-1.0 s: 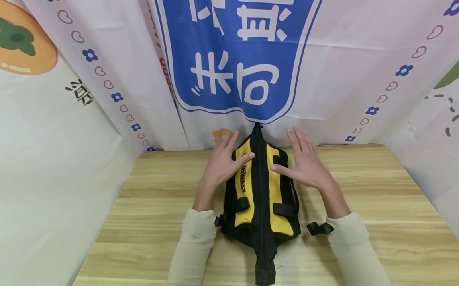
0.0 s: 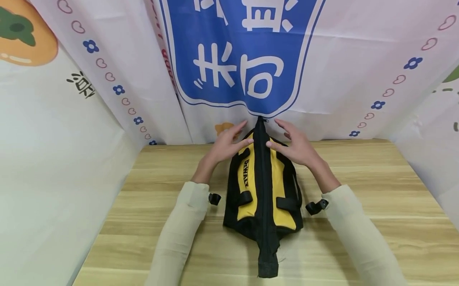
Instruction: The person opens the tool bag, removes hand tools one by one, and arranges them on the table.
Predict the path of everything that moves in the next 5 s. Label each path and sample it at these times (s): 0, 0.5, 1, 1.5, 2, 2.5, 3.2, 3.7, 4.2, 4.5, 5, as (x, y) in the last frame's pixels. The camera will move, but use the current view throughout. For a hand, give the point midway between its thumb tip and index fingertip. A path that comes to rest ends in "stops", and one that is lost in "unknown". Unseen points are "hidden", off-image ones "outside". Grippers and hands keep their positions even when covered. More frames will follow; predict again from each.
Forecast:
left hand: (244, 130) (248, 123) (253, 120) (253, 121) (253, 121) stops
right hand: (265, 131) (264, 122) (261, 122) (260, 121) (259, 120) (260, 122) (261, 126) (261, 145) (265, 166) (266, 179) (267, 204)

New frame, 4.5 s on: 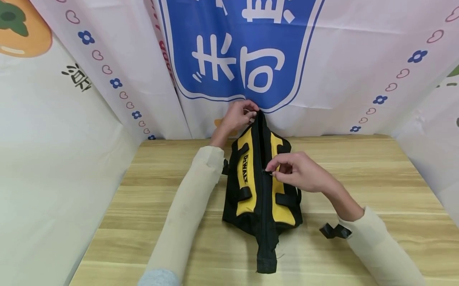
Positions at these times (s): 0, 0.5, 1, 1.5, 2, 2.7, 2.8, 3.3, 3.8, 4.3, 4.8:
left hand: (250, 113) (250, 113) (250, 112) (250, 113) (247, 120) (249, 146) (249, 148) (243, 153) (236, 156) (220, 159) (207, 159)
right hand: (265, 174) (266, 199) (266, 222) (266, 219) (269, 194) (262, 162) (260, 161) (270, 162) (281, 164) (297, 165) (310, 165)

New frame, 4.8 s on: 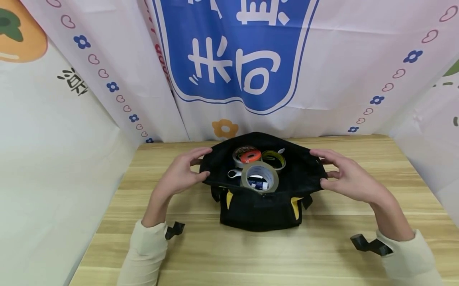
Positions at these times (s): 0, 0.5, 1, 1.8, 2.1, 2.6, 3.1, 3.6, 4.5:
left hand: (205, 161) (205, 161) (213, 160) (219, 161) (218, 161) stops
right hand: (308, 167) (306, 164) (297, 162) (289, 163) (287, 155) (269, 142) (250, 144) (251, 152) (252, 167)

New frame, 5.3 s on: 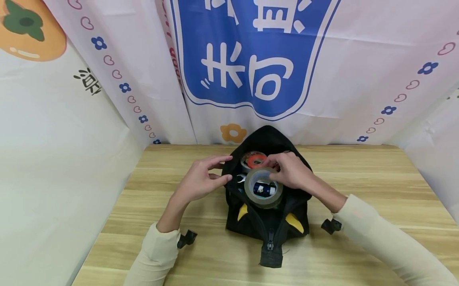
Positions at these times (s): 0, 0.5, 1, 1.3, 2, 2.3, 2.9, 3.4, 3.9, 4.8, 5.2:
clear packing tape roll: (263, 187) (267, 178) (290, 159) (308, 150) (336, 151) (336, 152) (333, 162) (331, 169) stops
right hand: (260, 172) (268, 161) (291, 142) (312, 134) (343, 140) (342, 145) (337, 153) (333, 158) (333, 153) (281, 131) (258, 142)

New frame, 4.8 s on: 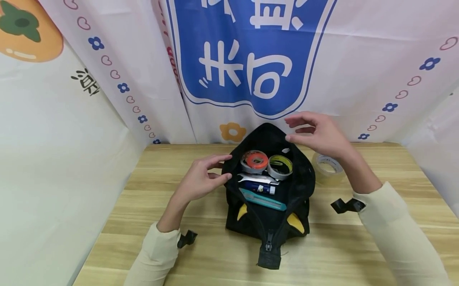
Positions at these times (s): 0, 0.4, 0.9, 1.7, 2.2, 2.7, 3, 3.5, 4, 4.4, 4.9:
orange tape roll: (257, 160) (257, 160) (257, 160) (256, 162) (257, 157) (271, 143) (299, 136) (337, 139) (372, 147) (386, 156) (391, 162)
right hand: (280, 130) (257, 141) (249, 153) (249, 167) (250, 163) (265, 153) (290, 144) (328, 146) (359, 152) (375, 158) (381, 164)

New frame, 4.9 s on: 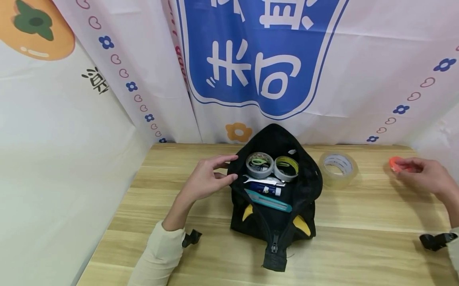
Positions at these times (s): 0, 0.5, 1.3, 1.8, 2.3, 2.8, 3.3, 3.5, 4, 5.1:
orange tape roll: (402, 165) (398, 171) stops
right hand: (391, 167) (389, 172) (359, 157) (335, 150) (300, 146) (274, 152) (254, 162) (251, 164) (250, 170) (252, 174)

